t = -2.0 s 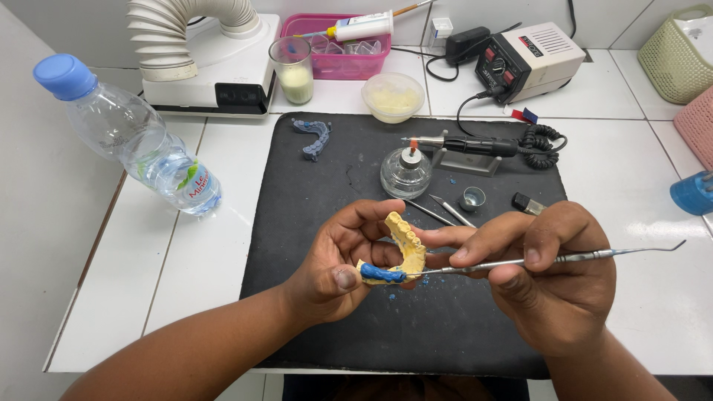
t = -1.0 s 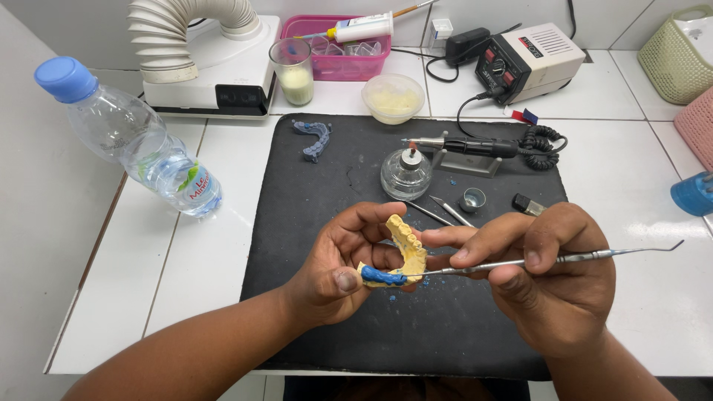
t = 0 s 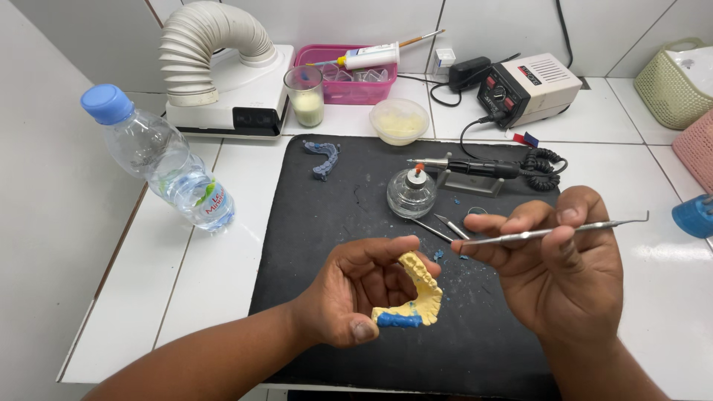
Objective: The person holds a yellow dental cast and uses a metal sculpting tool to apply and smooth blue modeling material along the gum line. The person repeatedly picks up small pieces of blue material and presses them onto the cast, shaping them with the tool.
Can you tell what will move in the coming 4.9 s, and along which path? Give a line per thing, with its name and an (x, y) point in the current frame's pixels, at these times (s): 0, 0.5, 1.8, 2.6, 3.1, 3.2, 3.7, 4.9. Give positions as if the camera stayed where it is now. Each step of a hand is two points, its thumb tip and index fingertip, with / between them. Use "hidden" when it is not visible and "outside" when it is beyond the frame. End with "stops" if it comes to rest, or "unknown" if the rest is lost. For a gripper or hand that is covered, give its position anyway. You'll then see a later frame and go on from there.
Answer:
yellow dental cast with blue wax: (417, 299) (418, 298) (385, 224) (383, 230) stops
double-ended metal sculpting tool: (551, 232) (562, 182) (484, 175) (490, 175) (487, 176) (487, 176) (500, 205) (501, 162)
left hand: (362, 323)/(416, 239) (360, 318)/(420, 240) (348, 233)/(382, 186) (347, 228)/(381, 199) stops
right hand: (565, 229)/(559, 231) (551, 176)/(544, 183) (465, 169)/(471, 167) (465, 168)/(471, 165) (464, 170)/(470, 167) (464, 171)/(470, 167) (482, 220)/(489, 220) (481, 160)/(487, 160)

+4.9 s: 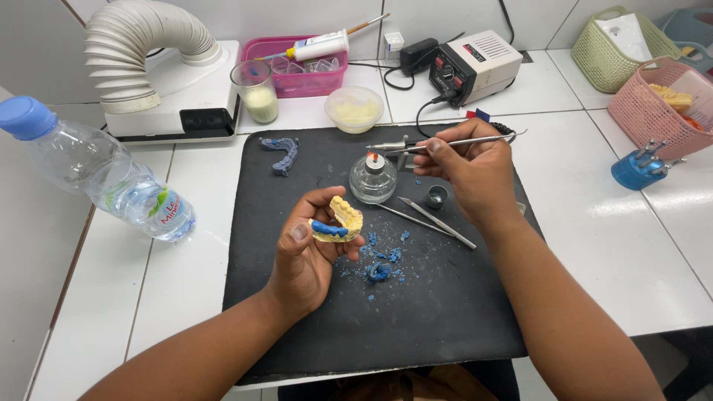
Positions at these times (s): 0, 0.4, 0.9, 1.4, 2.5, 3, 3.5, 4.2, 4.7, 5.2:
yellow dental cast with blue wax: (343, 223) (350, 221) (350, 214) (349, 226) (352, 231) (353, 233) (353, 231) (310, 185) (319, 176) (321, 178)
double-ended metal sculpting tool: (451, 144) (442, 148) (450, 167) (462, 232) (467, 237) (467, 237) (482, 222) (463, 128) (443, 126) (438, 135)
left hand: (302, 223)/(341, 192) (318, 227)/(344, 190) (315, 226)/(342, 177) (306, 237)/(344, 184) (310, 243)/(350, 189) (309, 243)/(351, 192) (311, 243)/(350, 190) (284, 197)/(301, 152) (291, 178)/(311, 151) (295, 173)/(315, 158)
right hand: (433, 143)/(438, 143) (412, 145)/(417, 143) (437, 165)/(440, 156) (442, 239)/(450, 226) (441, 247)/(448, 241) (440, 246)/(447, 241) (465, 225)/(466, 216) (434, 128)/(441, 122) (414, 132)/(426, 127) (410, 143)/(421, 137)

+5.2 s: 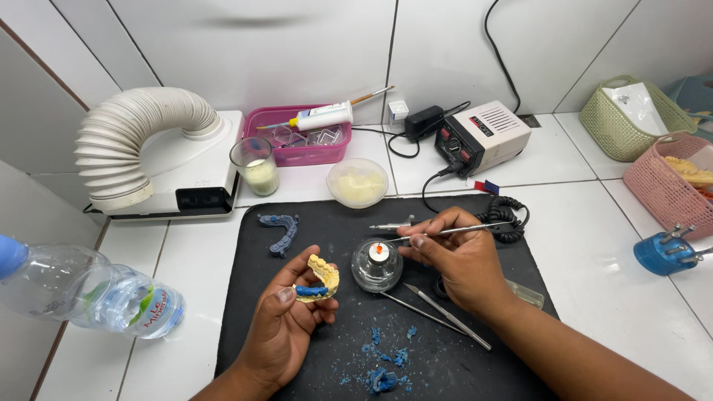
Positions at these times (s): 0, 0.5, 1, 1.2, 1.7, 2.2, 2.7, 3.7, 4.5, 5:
yellow dental cast with blue wax: (322, 281) (323, 282) (322, 281) (322, 283) (320, 284) (320, 286) (329, 288) (361, 356) (363, 365) (363, 367)
double-ended metal sculpting tool: (451, 231) (457, 230) (467, 254) (456, 294) (429, 297) (441, 290) (448, 240) (477, 366) (484, 386) (484, 386)
left hand: (292, 286)/(316, 251) (291, 288)/(317, 248) (289, 292)/(316, 248) (289, 294)/(316, 250) (288, 295)/(316, 250) (287, 296)/(316, 252) (302, 304)/(319, 255) (310, 364)/(368, 306) (312, 372)/(372, 314) (312, 374)/(372, 315)
right hand: (420, 237)/(432, 232) (421, 237)/(432, 233) (422, 267)/(436, 261) (428, 323)/(435, 317) (412, 334)/(416, 328) (419, 320)/(424, 310) (417, 242)/(429, 236) (432, 370)/(452, 368) (428, 391)/(449, 390) (428, 390)/(449, 391)

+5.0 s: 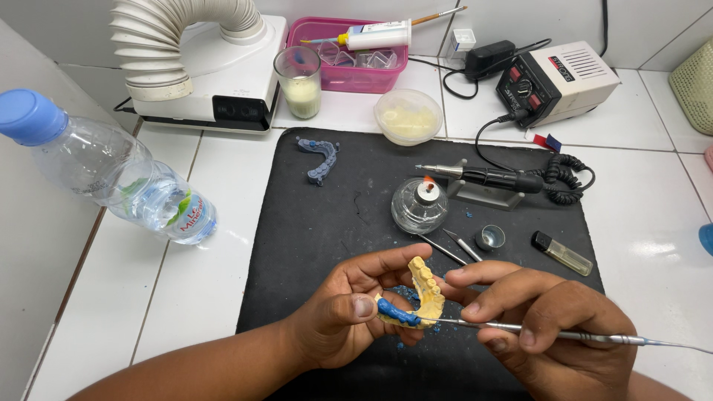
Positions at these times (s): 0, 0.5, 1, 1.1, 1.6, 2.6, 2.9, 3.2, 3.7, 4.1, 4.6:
yellow dental cast with blue wax: (419, 299) (421, 302) (421, 308) (415, 302) (398, 265) (398, 266) (397, 265) stops
double-ended metal sculpting tool: (566, 333) (569, 340) (578, 262) (557, 252) (489, 252) (492, 252) (528, 232) (527, 206) (517, 202) (515, 205) (524, 212)
left hand: (372, 294)/(428, 253) (372, 300)/(428, 254) (368, 314)/(427, 249) (362, 313)/(417, 243) (354, 278)/(395, 216) (355, 278)/(398, 218) (354, 274)/(397, 216) (360, 274)/(400, 218) (364, 272)/(401, 217) (361, 269)/(399, 216) (362, 267)/(399, 217)
right hand: (494, 330)/(523, 333) (495, 333)/(527, 338) (529, 274)/(546, 266) (502, 271)/(513, 258) (463, 281)/(464, 273) (466, 280)/(473, 273) (485, 252)/(497, 243) (488, 202)/(502, 198) (477, 198)/(491, 195) (474, 201)/(489, 196) (484, 208)/(497, 205)

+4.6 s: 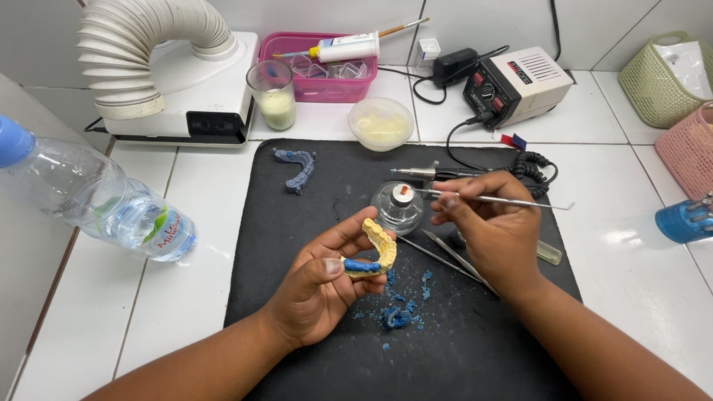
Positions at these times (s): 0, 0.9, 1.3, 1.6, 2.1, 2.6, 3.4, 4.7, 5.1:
yellow dental cast with blue wax: (378, 252) (387, 278) (387, 279) (387, 279) (387, 280) (386, 281) (369, 267) (390, 298) (392, 298)
double-ended metal sculpting tool: (488, 198) (505, 293) (507, 297) (508, 297) (507, 298) (508, 298) (467, 239) (474, 236) (474, 235)
left hand: (340, 258)/(375, 212) (342, 276)/(398, 236) (342, 277)/(399, 237) (343, 276)/(400, 239) (342, 276)/(399, 238) (343, 278)/(399, 239) (326, 280)/(366, 217) (349, 317)/(398, 246) (351, 314)/(399, 247)
right hand: (452, 197)/(464, 193) (448, 304)/(471, 296) (451, 304)/(471, 298) (451, 305)/(472, 300) (449, 304)/(473, 302) (449, 304)/(474, 301) (442, 266)/(451, 259) stops

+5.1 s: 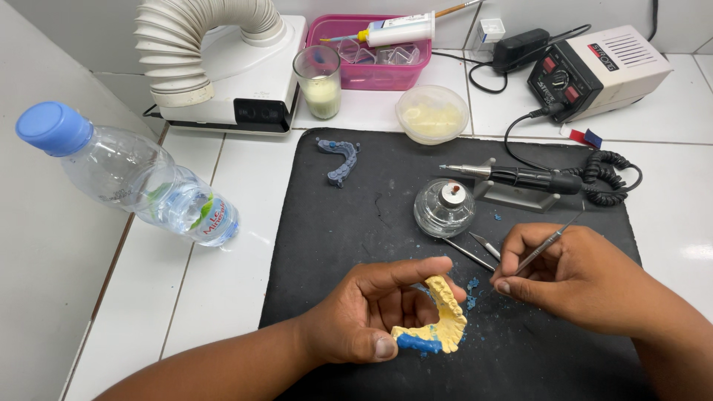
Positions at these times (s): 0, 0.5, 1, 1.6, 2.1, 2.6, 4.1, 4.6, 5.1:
yellow dental cast with blue wax: (440, 323) (425, 278) (426, 281) (424, 281) (420, 274) (422, 276) (425, 266) (430, 271) (418, 255)
double-ended metal sculpting tool: (536, 252) (510, 256) (504, 261) (534, 242) (511, 250) (500, 248) (508, 242) (508, 247) (552, 236)
left hand: (395, 339)/(450, 263) (378, 295)/(425, 226) (380, 296)/(426, 229) (377, 295)/(424, 228) (372, 283)/(420, 222) (374, 284)/(424, 226) (398, 274)/(423, 224) (408, 279)/(430, 230) (396, 267)/(410, 214)
right hand: (494, 284)/(508, 278) (474, 289)/(485, 283) (473, 292)/(481, 281) (492, 265)/(503, 259) (473, 272)/(482, 266) (466, 269)/(474, 262) (468, 266)/(482, 260) (469, 268)/(483, 260) (502, 248)/(516, 239)

